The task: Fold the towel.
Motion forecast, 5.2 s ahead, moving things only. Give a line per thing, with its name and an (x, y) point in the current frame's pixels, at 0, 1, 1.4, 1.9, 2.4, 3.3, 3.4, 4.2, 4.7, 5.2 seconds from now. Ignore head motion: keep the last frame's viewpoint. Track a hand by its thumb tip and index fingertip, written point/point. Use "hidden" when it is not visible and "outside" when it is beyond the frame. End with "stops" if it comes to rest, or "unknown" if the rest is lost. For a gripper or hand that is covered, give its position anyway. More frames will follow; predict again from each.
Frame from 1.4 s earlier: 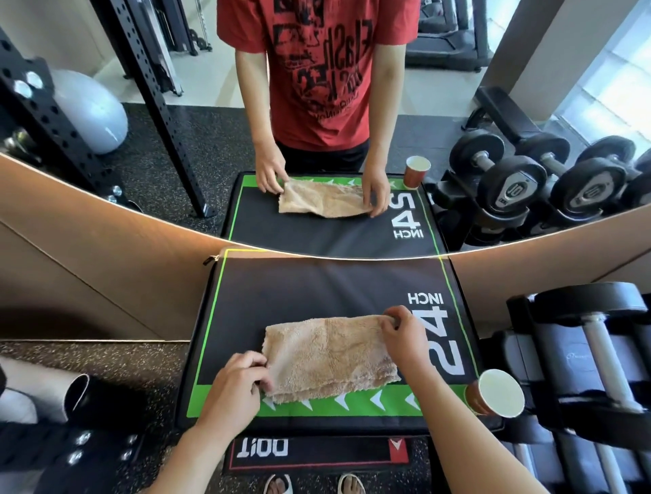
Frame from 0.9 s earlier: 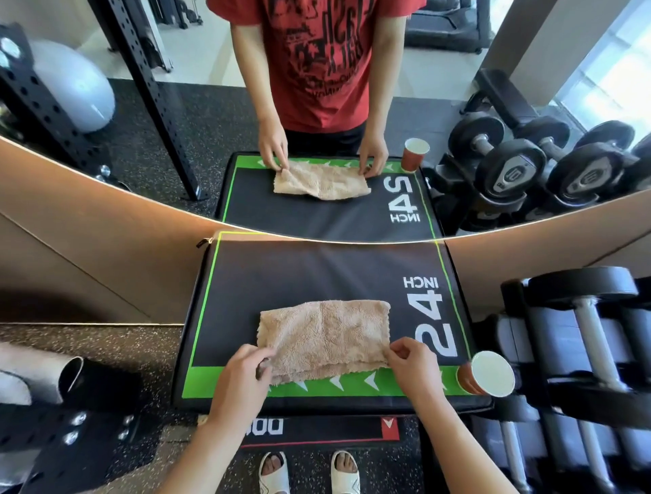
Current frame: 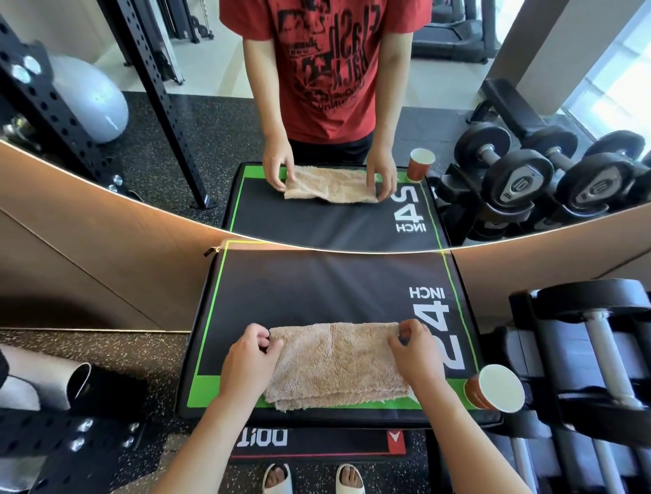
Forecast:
beige towel: (336, 365) (335, 358) (335, 358) (338, 364) (339, 365) (341, 379) (340, 378) (339, 362) (340, 363) (338, 345)
left hand: (280, 340)/(269, 338) (303, 399)/(301, 386) (287, 384)/(293, 379) (283, 408)/(292, 401) (278, 398)/(284, 392) (294, 346)/(293, 329) (291, 349)/(291, 343) (305, 411)/(310, 392) (304, 379)/(314, 368) (333, 385)/(326, 365)
right hand: (394, 330)/(398, 332) (364, 387)/(366, 381) (385, 369)/(383, 372) (402, 397)/(400, 388) (405, 391)/(403, 387) (395, 343)/(389, 331) (399, 345)/(390, 341) (362, 394)/(354, 380) (354, 376)/(349, 365) (364, 340)/(340, 320)

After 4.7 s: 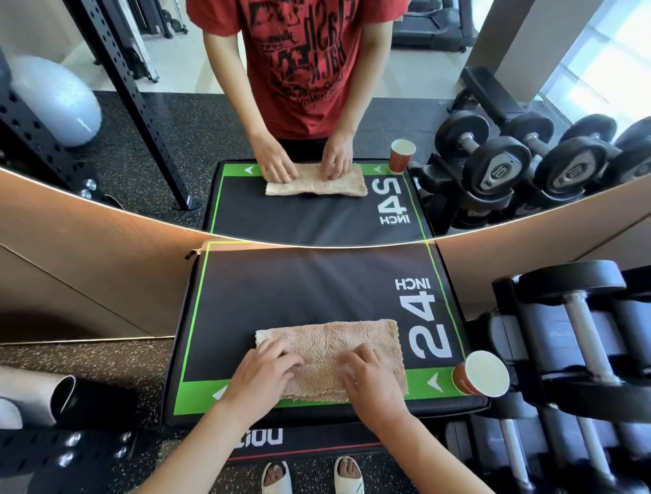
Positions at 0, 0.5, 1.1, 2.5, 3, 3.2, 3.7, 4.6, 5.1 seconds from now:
beige towel: (329, 360) (326, 342) (331, 344) (334, 357) (335, 339) (340, 285) (333, 348) (277, 309) (234, 272)
left hand: (293, 378)/(303, 366) (322, 382)/(315, 363) (312, 357)/(319, 329) (306, 325)/(303, 335) (304, 323)/(309, 313) (305, 285)/(309, 277) (315, 384)/(315, 372) (265, 345)/(267, 320) (218, 305)/(220, 284)
right hand: (343, 371)/(338, 361) (352, 335)/(328, 316) (356, 359)/(348, 336) (361, 336)/(362, 337) (369, 321)/(364, 319) (381, 291)/(374, 283) (363, 383)/(359, 372) (294, 337)/(291, 313) (247, 296)/(247, 276)

